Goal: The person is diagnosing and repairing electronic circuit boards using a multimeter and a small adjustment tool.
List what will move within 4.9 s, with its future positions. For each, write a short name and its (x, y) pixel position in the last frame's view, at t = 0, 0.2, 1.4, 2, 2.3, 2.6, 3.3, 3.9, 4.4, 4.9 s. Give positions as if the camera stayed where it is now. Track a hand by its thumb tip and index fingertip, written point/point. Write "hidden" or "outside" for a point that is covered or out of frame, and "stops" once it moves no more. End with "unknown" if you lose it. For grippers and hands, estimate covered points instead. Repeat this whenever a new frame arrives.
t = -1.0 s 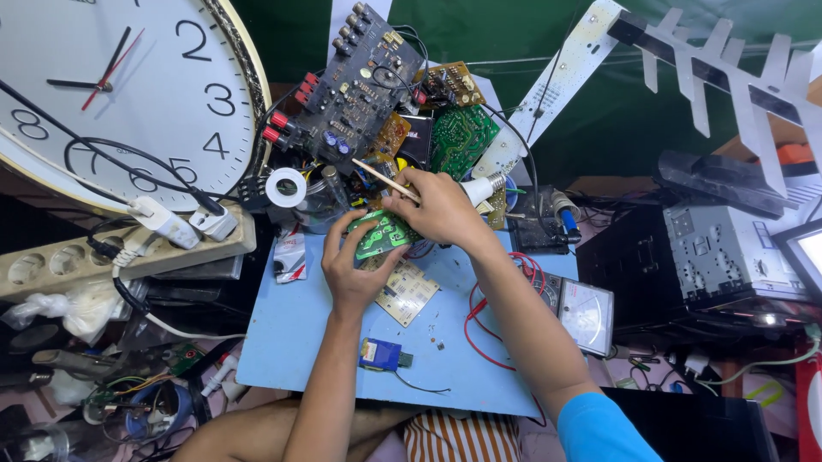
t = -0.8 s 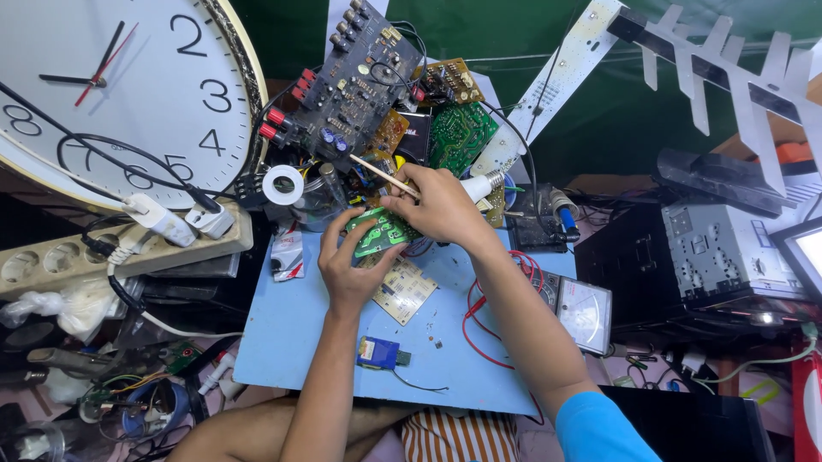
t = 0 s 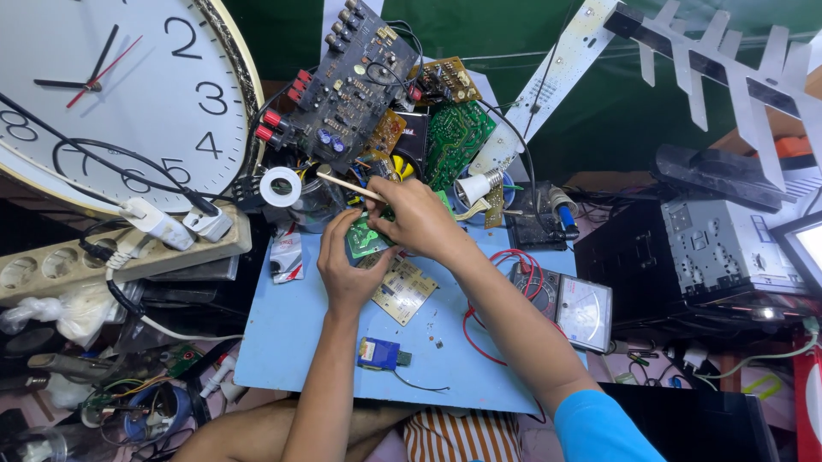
green circuit board: (372, 235) (371, 236) (382, 231) (376, 232) (371, 238) (375, 237) (382, 243) (391, 243) (394, 238) (382, 238)
small wooden-handled brush: (358, 190) (356, 191) (389, 170) (379, 184) (357, 206) (366, 196) (370, 200) (379, 193) (401, 174) (389, 208)
left hand: (400, 242)/(360, 213) (400, 240)/(359, 213) (401, 243)/(367, 219) (400, 241)/(372, 219) (400, 242)/(364, 219) (400, 242)/(366, 218) (382, 230)/(374, 219) (411, 251)/(382, 220) (410, 254)/(378, 217) (409, 250)/(372, 214)
right hand: (373, 225)/(369, 202) (371, 223)/(369, 205) (389, 201)/(385, 190) (383, 221)/(385, 206) (378, 229)/(373, 213) (375, 220)/(378, 209) (375, 226)/(377, 210) (386, 214)/(388, 200) (404, 203)/(406, 192) (407, 231)/(398, 218)

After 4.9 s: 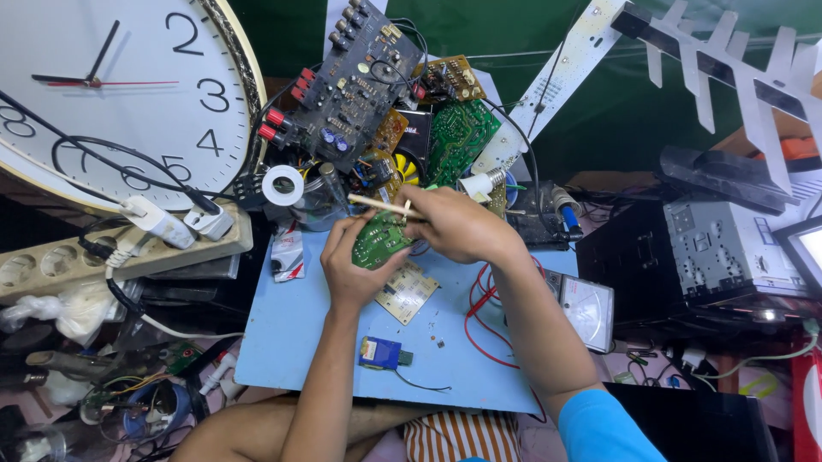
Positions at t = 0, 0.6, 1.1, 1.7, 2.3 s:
small wooden-handled brush: (390, 208) (399, 219) (413, 209) (412, 145) (424, 153)
left hand: (409, 250)/(373, 213) (403, 246)/(367, 214) (403, 246)/(369, 212) (397, 243)/(358, 213) (395, 240)/(358, 210)
right hand: (408, 231)/(399, 217) (417, 246)/(417, 235) (432, 250)/(431, 226) (418, 160)/(413, 186) (407, 151)/(406, 170)

